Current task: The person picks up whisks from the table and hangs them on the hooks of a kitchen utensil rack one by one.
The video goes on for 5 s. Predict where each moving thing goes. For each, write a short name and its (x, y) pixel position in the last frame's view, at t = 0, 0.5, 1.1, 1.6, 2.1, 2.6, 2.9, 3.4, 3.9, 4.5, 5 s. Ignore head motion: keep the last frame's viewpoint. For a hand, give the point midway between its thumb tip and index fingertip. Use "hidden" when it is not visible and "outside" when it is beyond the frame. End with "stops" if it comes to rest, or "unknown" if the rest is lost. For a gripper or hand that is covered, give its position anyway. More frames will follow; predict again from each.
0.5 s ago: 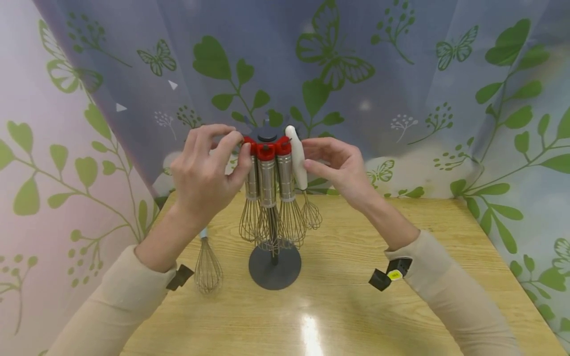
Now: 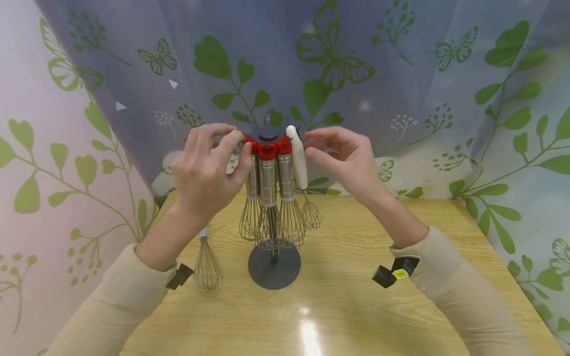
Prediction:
right hand: (306, 148) (307, 138) (300, 132) stops

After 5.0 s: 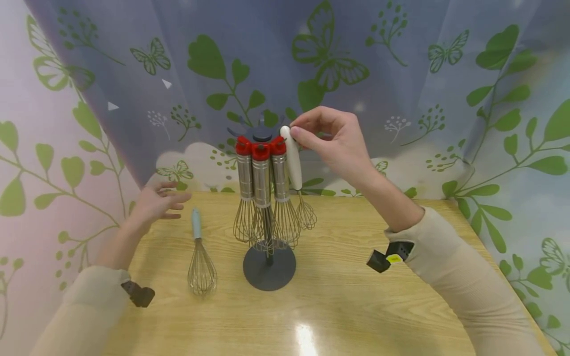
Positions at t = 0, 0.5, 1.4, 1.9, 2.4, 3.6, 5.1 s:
left hand: (189, 187) (190, 202) (194, 220) (198, 223) (200, 224) (199, 224) (207, 211)

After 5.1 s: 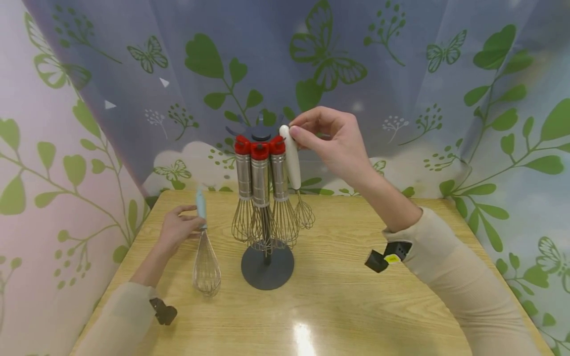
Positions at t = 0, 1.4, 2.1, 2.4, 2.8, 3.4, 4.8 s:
light blue-handled whisk: (205, 240) (217, 234) (219, 226) (219, 222) (219, 220) (213, 213) (209, 191)
left hand: (205, 211) (219, 205) (222, 196) (222, 194) (224, 192) (218, 188) (212, 175)

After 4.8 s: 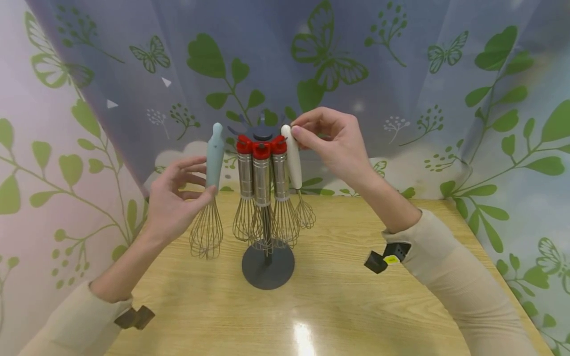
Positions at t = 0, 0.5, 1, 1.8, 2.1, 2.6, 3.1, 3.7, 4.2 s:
light blue-handled whisk: (211, 191) (211, 187) (213, 185) (215, 184) (218, 184) (221, 187) (225, 185) (229, 182) hidden
left hand: (214, 175) (213, 173) (215, 172) (219, 170) (223, 170) (226, 173) (228, 172) (231, 171) unknown

